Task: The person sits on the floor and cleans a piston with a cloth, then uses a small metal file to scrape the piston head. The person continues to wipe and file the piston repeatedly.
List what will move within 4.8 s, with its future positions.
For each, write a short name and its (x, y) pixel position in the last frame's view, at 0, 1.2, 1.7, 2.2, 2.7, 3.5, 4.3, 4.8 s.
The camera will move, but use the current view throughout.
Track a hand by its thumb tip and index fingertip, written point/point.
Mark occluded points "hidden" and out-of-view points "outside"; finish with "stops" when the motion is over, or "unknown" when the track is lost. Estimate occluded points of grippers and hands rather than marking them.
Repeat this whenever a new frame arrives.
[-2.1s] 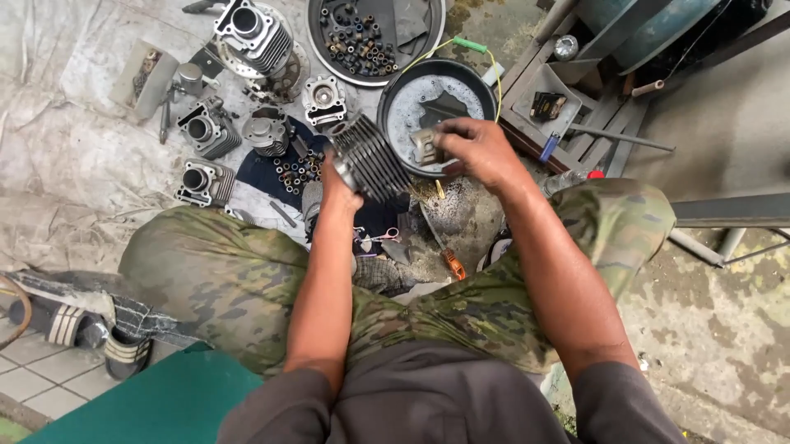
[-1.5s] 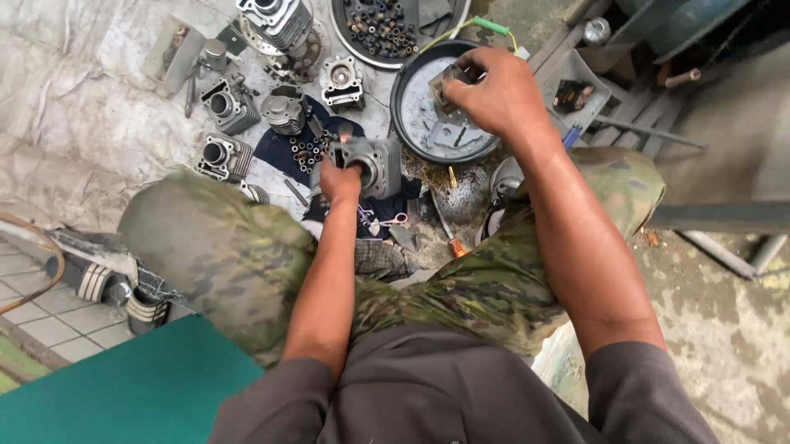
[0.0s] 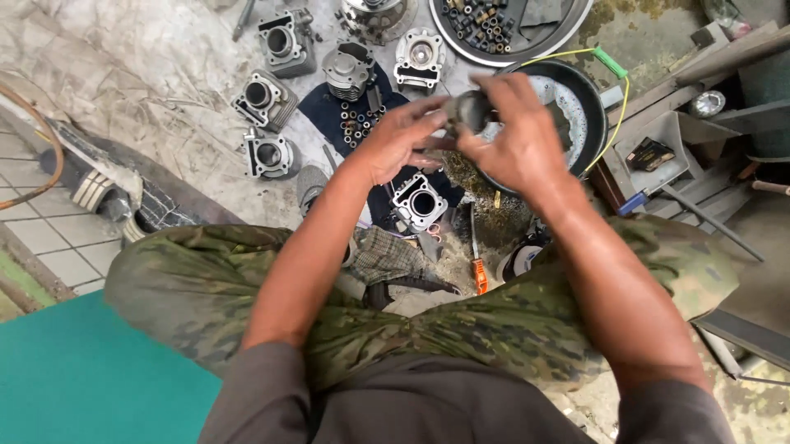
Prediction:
metal piston: (469, 112) outside (288, 15) (343, 69) hidden hidden hidden hidden
checkered rag: (389, 258) (383, 249) (390, 248) (376, 90) (374, 69) (386, 87) (407, 81) (424, 89)
left hand: (442, 121)/(452, 99) outside outside (320, 36)/(343, 30) (341, 70)/(386, 82) (342, 47)/(397, 71) (432, 129)/outside (431, 100)/(407, 49)
right hand: (467, 129)/(474, 76) (372, 232)/(368, 228) (365, 276)/(359, 269) (364, 161)/(356, 116) (355, 97)/(356, 33) (385, 80)/(387, 21) (444, 52)/(415, 28) (450, 109)/(436, 90)

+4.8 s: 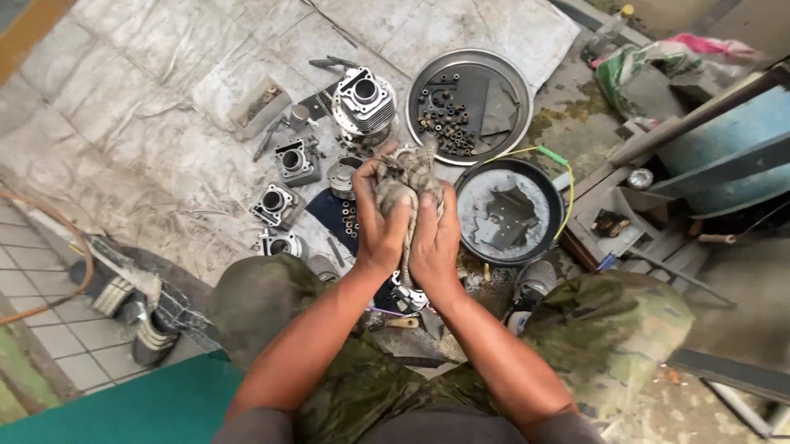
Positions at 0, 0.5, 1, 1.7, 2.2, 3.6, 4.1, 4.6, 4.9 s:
metal piston: hidden hidden (447, 180) (417, 185) hidden (406, 197) (417, 213) (416, 215) hidden
checkered rag: (406, 185) (413, 189) (437, 159) (440, 198) (411, 166) (428, 190) (433, 227) (443, 237) (422, 181)
left hand: (412, 191)/(391, 160) (396, 174)/(398, 165) (419, 178)/(406, 153) (438, 208)/(413, 159) (410, 201)/(377, 144) (417, 215)/(411, 173) (421, 217)/(423, 185) (412, 226)/(424, 188) (417, 215)/(410, 176)
right hand: (427, 197)/(415, 185) (427, 190)/(414, 184) (473, 163)/(449, 150) (472, 171)/(452, 153) (386, 198)/(396, 160) (439, 198)/(429, 169) (434, 188)/(428, 191) (432, 210)/(434, 218) (399, 228)/(398, 185)

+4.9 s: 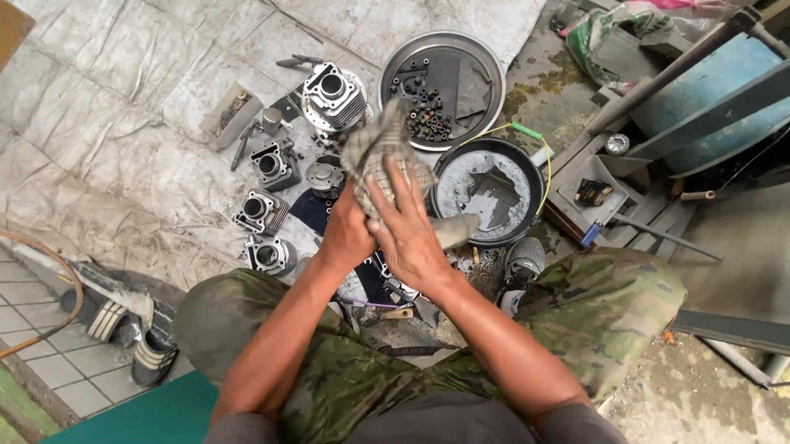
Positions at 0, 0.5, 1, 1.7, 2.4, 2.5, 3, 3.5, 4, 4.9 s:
metal piston: hidden hidden hidden (353, 187) (367, 206) (365, 205) (375, 214) (373, 209) (379, 210) (409, 209)
checkered rag: (390, 170) (405, 190) (418, 184) (424, 218) (382, 293) (401, 293) (446, 229) (402, 280) (394, 267) (407, 211)
left hand: (393, 205)/(381, 166) (429, 224)/(377, 154) (415, 201)/(380, 146) (326, 156)/(360, 171) (338, 172)/(374, 184) (340, 170)/(379, 187) (352, 189)/(386, 200) (340, 173)/(377, 182) (353, 201)/(384, 188) (403, 226)/(381, 171)
right hand: (372, 219)/(365, 176) (421, 150)/(406, 147) (427, 177)/(437, 154) (446, 188)/(444, 173) (385, 239)/(364, 221) (395, 255)/(376, 245) (380, 250)/(366, 235) (390, 224)/(382, 194) (395, 232)/(381, 214) (416, 212)/(407, 181)

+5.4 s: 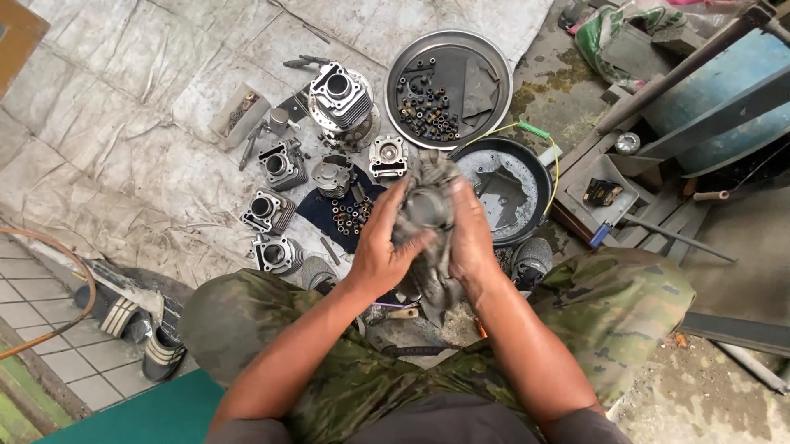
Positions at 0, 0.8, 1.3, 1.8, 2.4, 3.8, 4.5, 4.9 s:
metal piston: (427, 207) (408, 205) (398, 210) (383, 192) (472, 185) (381, 180) (401, 191) (435, 175)
checkered rag: (428, 228) (435, 223) (412, 185) (399, 210) (441, 208) (381, 196) (383, 190) (418, 177)
left hand: (432, 232)/(407, 178) (421, 227)/(399, 186) (409, 221)/(396, 181) (388, 209)/(383, 166) (442, 262)/(421, 212) (363, 166)/(350, 153) (385, 185)/(367, 171) (422, 182)/(413, 161)
right hand: (456, 185)/(440, 173) (442, 185)/(438, 173) (425, 218)/(413, 183) (406, 233)/(397, 198) (500, 153)/(471, 174) (426, 220)/(451, 196) (411, 221)/(417, 184) (438, 199)/(448, 158)

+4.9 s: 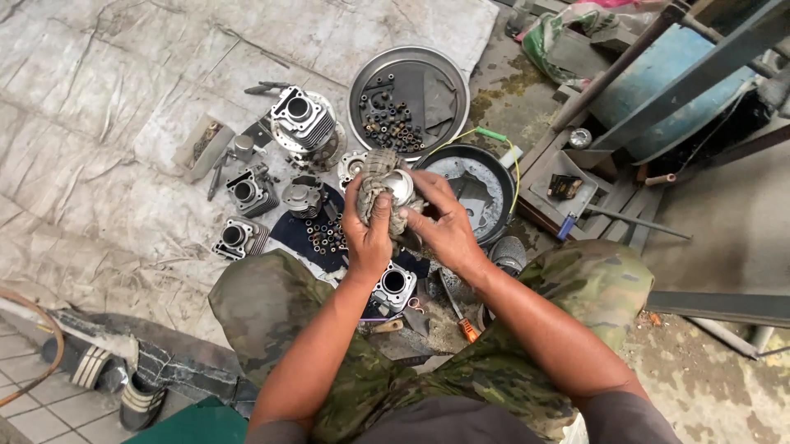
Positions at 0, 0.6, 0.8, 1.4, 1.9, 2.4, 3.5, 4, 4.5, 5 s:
metal piston: (396, 187) (414, 188) (440, 162) hidden hidden hidden (402, 197) (345, 252) (255, 187) (230, 181)
checkered rag: (380, 191) (380, 205) (377, 207) (399, 211) (399, 208) (395, 217) (297, 256) (303, 278) (309, 300) (309, 300)
left hand: (383, 196)/(373, 176) (362, 181)/(371, 154) (345, 180)/(349, 163) (390, 161)/(404, 162) (403, 172)/(399, 163) (391, 183)/(391, 175) (310, 263)/(292, 253) (378, 261)/(343, 223) (287, 185)/(239, 171) (255, 178)/(227, 163)
right hand: (401, 211)/(406, 170) (407, 212)/(418, 172) (430, 184)/(449, 146) (404, 214)/(406, 164) (393, 207)/(396, 162) (386, 210)/(386, 173) (406, 212)/(414, 160) (363, 241)/(352, 207) (420, 235)/(420, 229) (389, 279)/(394, 268)

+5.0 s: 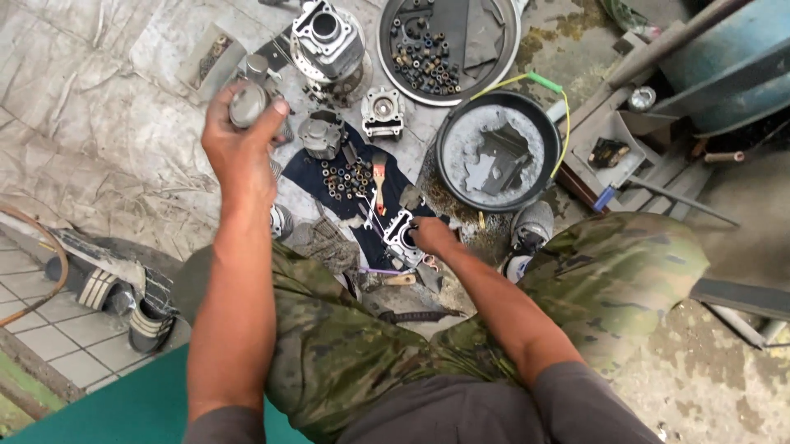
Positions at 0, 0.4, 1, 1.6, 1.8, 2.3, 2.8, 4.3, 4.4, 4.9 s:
metal piston: (252, 106) (249, 107) (239, 105) (237, 98) (239, 99) (243, 99) (246, 97) (267, 84) stops
finned engine cylinder block: (405, 236) (405, 236) (405, 236) (403, 232) (402, 231) (401, 225) (389, 185) (397, 166) stops
left hand: (281, 106)/(248, 83) (291, 111)/(236, 83) (276, 101)/(229, 84) (272, 95)/(232, 79) (275, 96)/(234, 81) (279, 96)/(239, 81) (279, 95)/(240, 79) (301, 86)/(264, 68) (306, 89)/(271, 68) (305, 91)/(267, 69)
right hand: (408, 232)/(412, 220) (375, 238)/(375, 239) (384, 229)/(381, 226) (395, 231)/(411, 200) (399, 255)/(404, 214) (397, 261)/(406, 207) (384, 215)/(408, 169) (440, 285)/(453, 282) (448, 280)/(451, 280) (429, 248)/(443, 249)

